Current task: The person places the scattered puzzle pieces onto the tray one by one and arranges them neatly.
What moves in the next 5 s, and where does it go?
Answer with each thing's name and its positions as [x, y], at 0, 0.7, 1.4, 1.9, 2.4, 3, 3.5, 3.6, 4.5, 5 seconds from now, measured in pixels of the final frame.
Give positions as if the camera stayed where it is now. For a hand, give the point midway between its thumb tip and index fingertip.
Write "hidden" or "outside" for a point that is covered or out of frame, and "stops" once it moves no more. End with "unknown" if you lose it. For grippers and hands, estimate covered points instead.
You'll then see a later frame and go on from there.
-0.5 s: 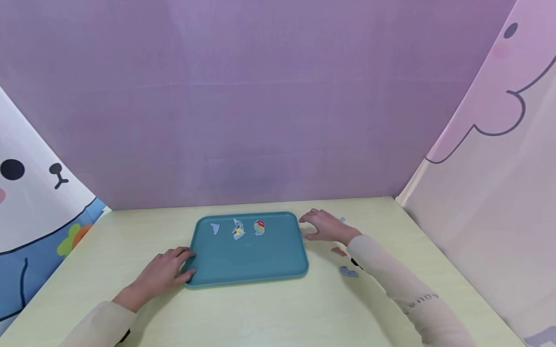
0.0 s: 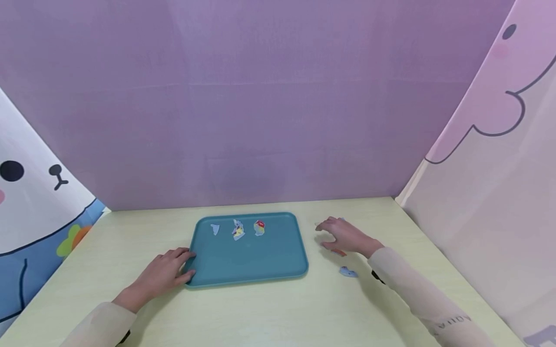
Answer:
small orange puzzle piece: [342, 254] [336, 250] [337, 250] [336, 250] [335, 250] [324, 245] [311, 236] [309, 235] [285, 227] [281, 224]
right hand: [317, 238] [333, 252] [336, 253] [335, 253] [333, 252] [322, 247] [309, 240] [307, 239] [282, 230] [278, 228]

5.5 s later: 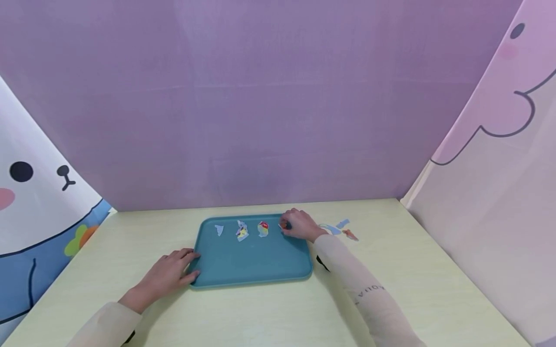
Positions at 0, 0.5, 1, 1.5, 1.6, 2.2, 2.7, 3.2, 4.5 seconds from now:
right hand: [281, 230] [280, 230] [281, 230] [287, 228] [290, 228] [314, 226] [325, 228] [330, 231] [329, 230]

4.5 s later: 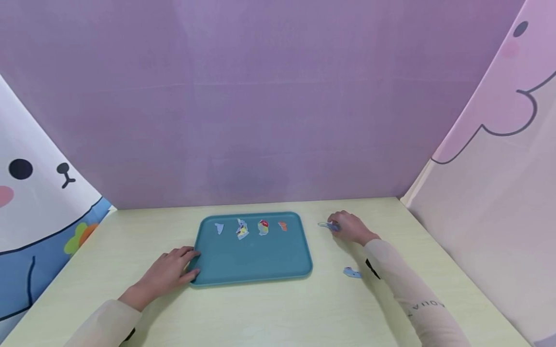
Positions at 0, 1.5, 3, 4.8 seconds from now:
long curved blue and yellow puzzle piece: [330, 227] [301, 229] [238, 243] [214, 245]
right hand: [330, 228] [300, 231] [238, 245] [213, 248]

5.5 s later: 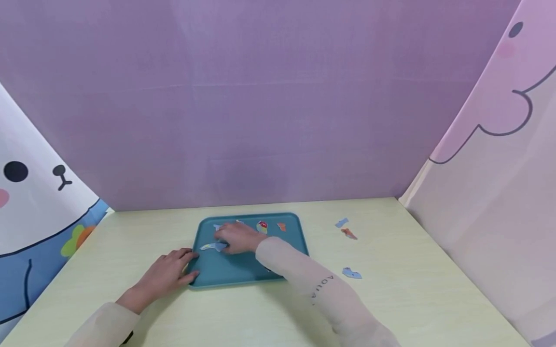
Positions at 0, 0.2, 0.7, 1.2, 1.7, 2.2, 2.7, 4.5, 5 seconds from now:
short blue puzzle piece: [351, 273] [351, 273] [351, 273] [351, 273] [351, 273] [351, 273] hidden [349, 270] [336, 265]
right hand: [216, 247] [221, 245] [241, 247] [264, 247] [291, 252] [312, 257] [334, 265] [342, 270] [328, 265]

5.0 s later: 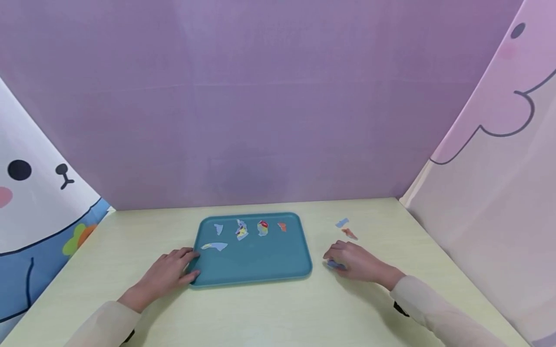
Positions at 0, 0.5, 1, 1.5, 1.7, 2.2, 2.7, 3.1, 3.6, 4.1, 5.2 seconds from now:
short blue puzzle piece: [336, 265] [319, 258] [300, 256] [283, 255] [277, 254] [258, 249] [247, 248] [241, 249] stops
right hand: [328, 265] [312, 259] [295, 257] [278, 256] [271, 255] [253, 250] [241, 249] [235, 249] [233, 249] [232, 249] [256, 245]

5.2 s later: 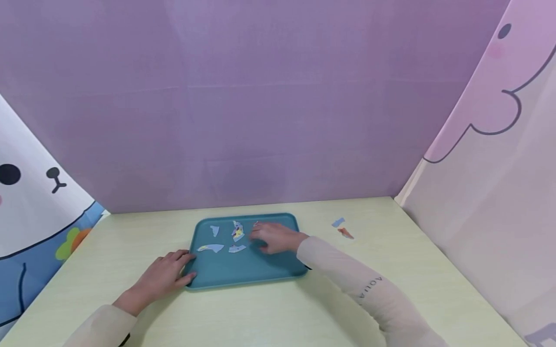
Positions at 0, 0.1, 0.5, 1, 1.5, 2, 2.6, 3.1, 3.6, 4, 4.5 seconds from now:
elongated orange-red puzzle piece: [345, 232] [345, 232] [345, 232] [345, 232] [345, 232] [345, 232] [343, 230] [342, 230] [336, 229] [325, 232] [312, 235]
right hand: [252, 246] [258, 245] [274, 242] [299, 233] [326, 229] [340, 232] [342, 234] [342, 234] [333, 233] [322, 236] [308, 238]

